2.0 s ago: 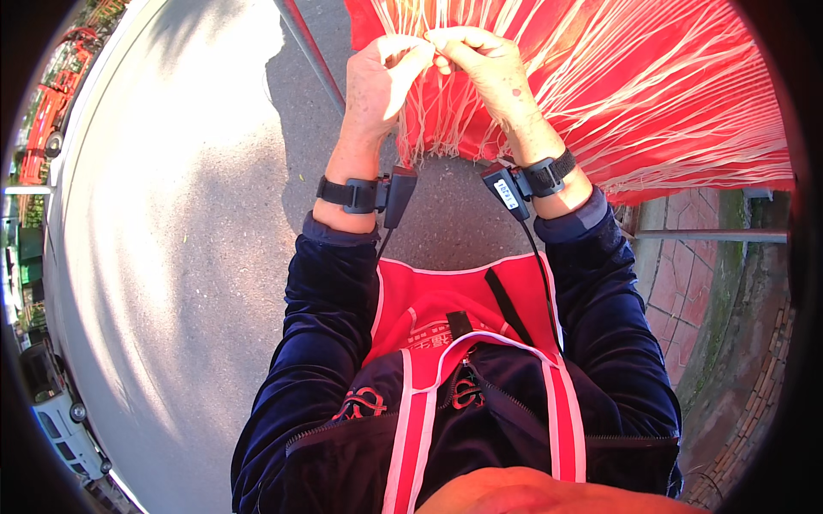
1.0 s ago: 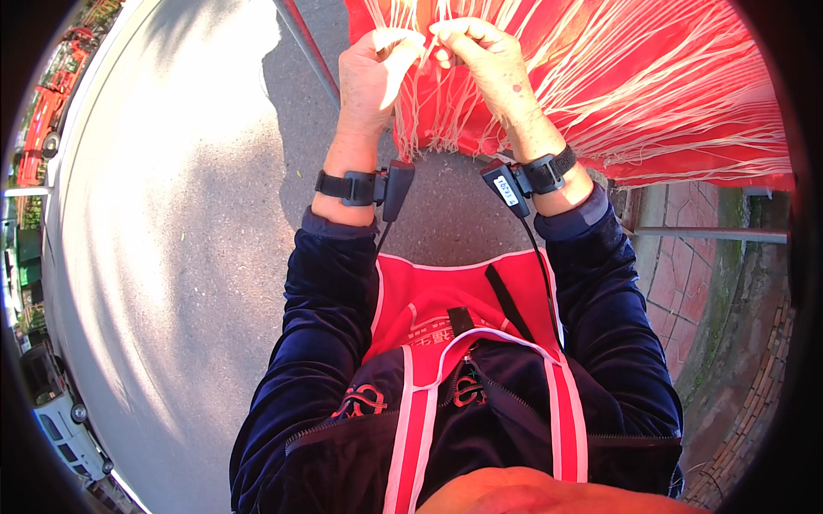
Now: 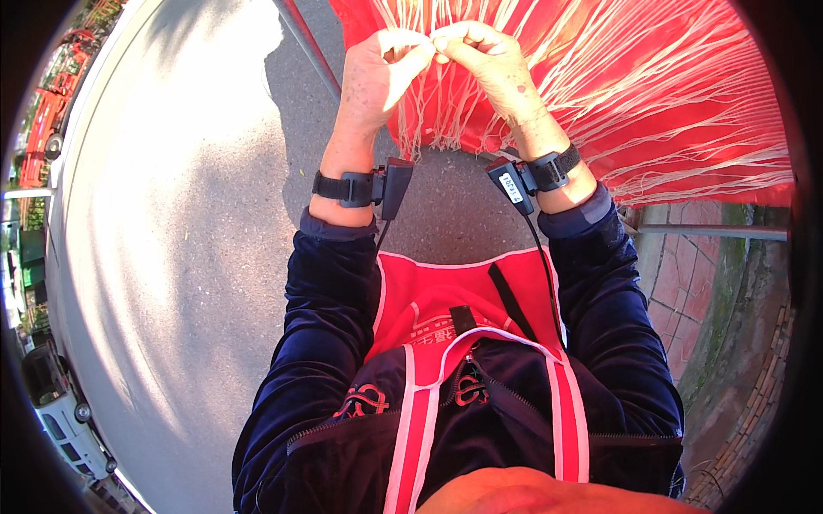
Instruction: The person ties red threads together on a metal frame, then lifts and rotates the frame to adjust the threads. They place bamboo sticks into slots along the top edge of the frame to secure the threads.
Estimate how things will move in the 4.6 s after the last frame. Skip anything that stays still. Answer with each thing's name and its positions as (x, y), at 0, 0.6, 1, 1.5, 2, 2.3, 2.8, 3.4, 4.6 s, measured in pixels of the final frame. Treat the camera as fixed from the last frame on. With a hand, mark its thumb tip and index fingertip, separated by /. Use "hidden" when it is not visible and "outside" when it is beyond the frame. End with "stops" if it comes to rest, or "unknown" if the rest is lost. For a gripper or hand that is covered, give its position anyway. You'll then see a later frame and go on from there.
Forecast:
bunch of pale hanging threads: (432, 51) (431, 52) (429, 51) (428, 50) (431, 46) (431, 43) (421, 34) (418, 35) (432, 70)
left hand: (425, 52)/(425, 45) (422, 48)/(424, 39) (420, 46)/(423, 38) (402, 39)/(410, 32) (370, 38)/(377, 38) (361, 41)/(360, 50) (382, 39)/(390, 37) (388, 42)/(391, 44) (415, 71)/(421, 69)
right hand: (443, 42)/(433, 37) (441, 39)/(431, 39) (439, 38)/(430, 37) (447, 35)/(441, 33) (486, 29)/(474, 33) (504, 25)/(496, 27) (460, 40)/(440, 33) (446, 37)/(424, 21) (453, 83)/(435, 70)

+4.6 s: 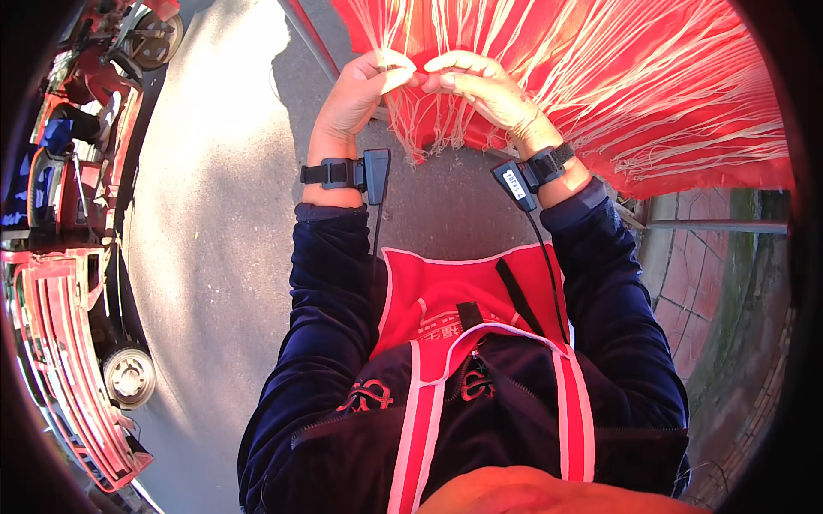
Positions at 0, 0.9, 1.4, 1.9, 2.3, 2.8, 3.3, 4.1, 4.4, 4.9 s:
bunch of pale hanging threads: (424, 67) (443, 91) (442, 100) (451, 90) (453, 87) (447, 80) (441, 81) (452, 85) stops
left hand: (406, 68)/(412, 66) (380, 81)/(384, 83) (415, 102)/(422, 104) (355, 83)/(363, 81) (332, 70)/(335, 70) (407, 75)/(389, 59) (426, 77)/(427, 68) (446, 77)/(449, 80) (444, 77)/(447, 80) (451, 87)/(454, 89)
right hand: (444, 78)/(426, 67) (476, 97)/(464, 89) (461, 99)/(450, 104) (490, 84)/(479, 82) (474, 108)/(467, 103) (474, 80)/(483, 62) (459, 78)/(449, 72) (464, 88)/(459, 86) (474, 85)/(466, 77) (464, 90)/(461, 92)

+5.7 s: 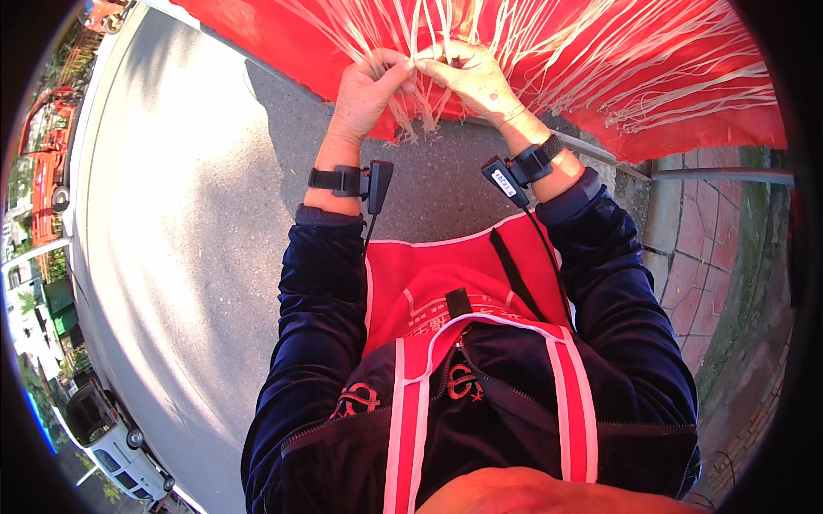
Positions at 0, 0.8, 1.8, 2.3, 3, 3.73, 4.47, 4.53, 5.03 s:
bunch of pale hanging threads: (415, 62) (396, 57) (423, 63) (428, 69) (430, 68) (412, 66) (404, 74) (404, 74) (429, 87)
left hand: (407, 64)/(412, 66) (324, 56)/(329, 56) (422, 78)/(425, 76) (427, 77)/(427, 78) (434, 76)/(435, 75) (377, 59)/(385, 65) (383, 77)/(389, 74) (388, 82)/(394, 78) (423, 106)/(429, 110)
right hand: (421, 64)/(415, 61) (472, 40)/(460, 40) (438, 71)/(426, 65) (438, 64)/(430, 57) (438, 64)/(430, 64) (479, 39)/(470, 40) (454, 75)/(448, 70) (449, 83)/(443, 78) (439, 116)/(431, 110)

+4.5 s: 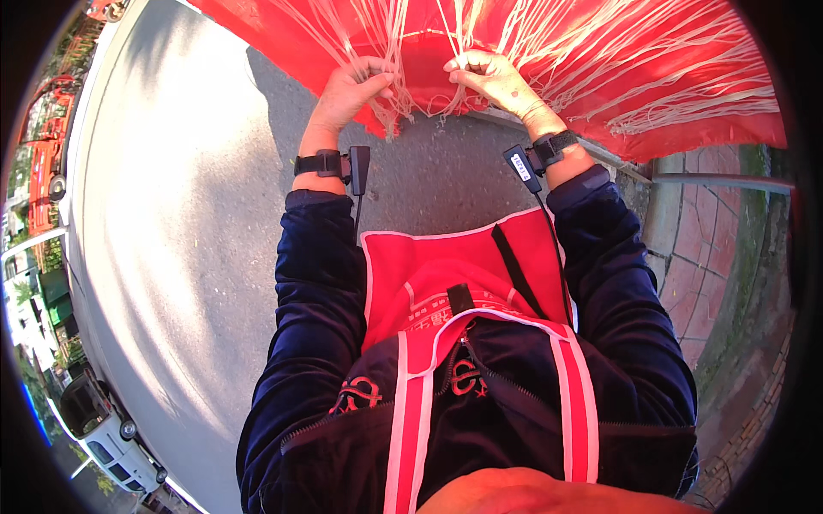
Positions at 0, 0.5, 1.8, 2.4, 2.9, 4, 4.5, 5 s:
bunch of pale hanging threads: (406, 67) (431, 81) (451, 40) (442, 56) (433, 51) stops
left hand: (390, 74)/(397, 70) (424, 99)/(430, 103) (318, 63)/(304, 65) (434, 52)/(433, 39) (431, 54)/(438, 42) (432, 56)/(435, 52) stops
right hand: (451, 76)/(445, 71) (440, 109)/(432, 104) (472, 104)/(476, 112) (439, 130)/(436, 125) (444, 66)/(432, 59) (443, 65)/(438, 63) stops

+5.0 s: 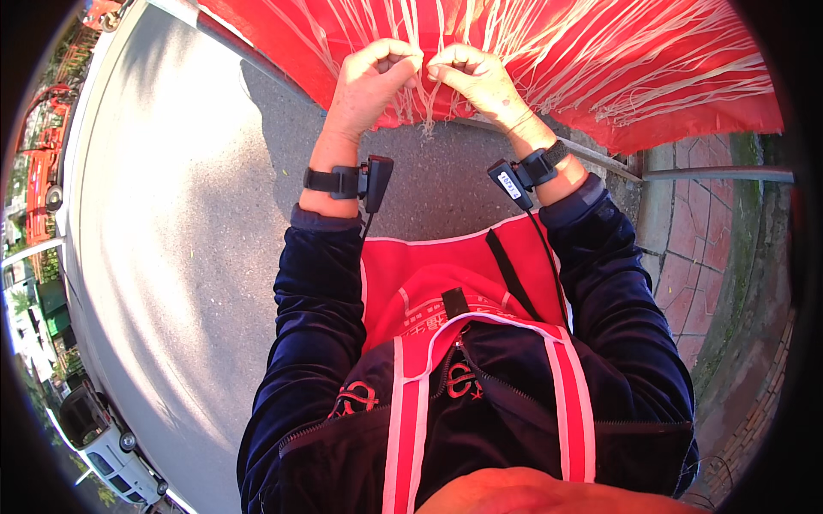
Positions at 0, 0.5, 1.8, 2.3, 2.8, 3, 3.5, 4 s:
bunch of pale hanging threads: (419, 64) (415, 66) (398, 54) (383, 36) outside (387, 6) (393, 47) (406, 58)
left hand: (415, 62)/(420, 57) (409, 58)/(415, 52) (331, 48)/(333, 40) (252, 41)/(249, 37) (234, 47)/(232, 41) (288, 49)/(290, 46) (365, 68)/(367, 65) (402, 81)/(409, 80)
right hand: (430, 71)/(427, 67) (426, 91)/(422, 87) (471, 85)/(460, 82) (587, 42)/(571, 37) (643, 48)/(632, 38) (565, 46)/(551, 44) (438, 104)/(426, 94) (422, 77)/(411, 62)

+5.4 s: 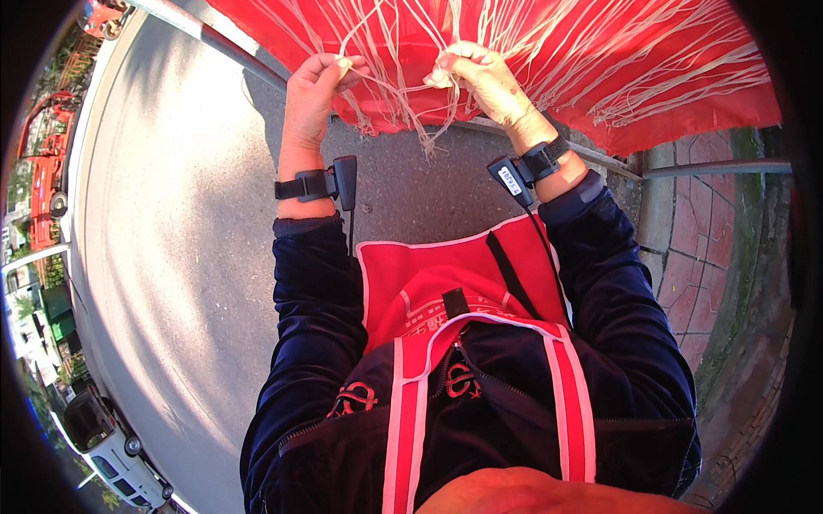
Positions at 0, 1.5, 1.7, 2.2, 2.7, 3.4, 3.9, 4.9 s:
bunch of pale hanging threads: (399, 71) (425, 66) (425, 68) (402, 70) (395, 58) (419, 58) (431, 57) (434, 57)
left hand: (341, 60)/(352, 62) (428, 72)/(428, 66) (422, 69)/(424, 67) (323, 51)/(326, 49) (346, 54)/(340, 49) (407, 54)/(391, 45) (430, 68)/(430, 65) (427, 66)/(426, 58)
right hand: (443, 60)/(436, 64) (427, 80)/(418, 78) (432, 78)/(427, 76) (499, 38)/(488, 38) (465, 50)/(456, 52) (433, 66)/(434, 67) (435, 58)/(428, 55) (446, 51)/(433, 45)

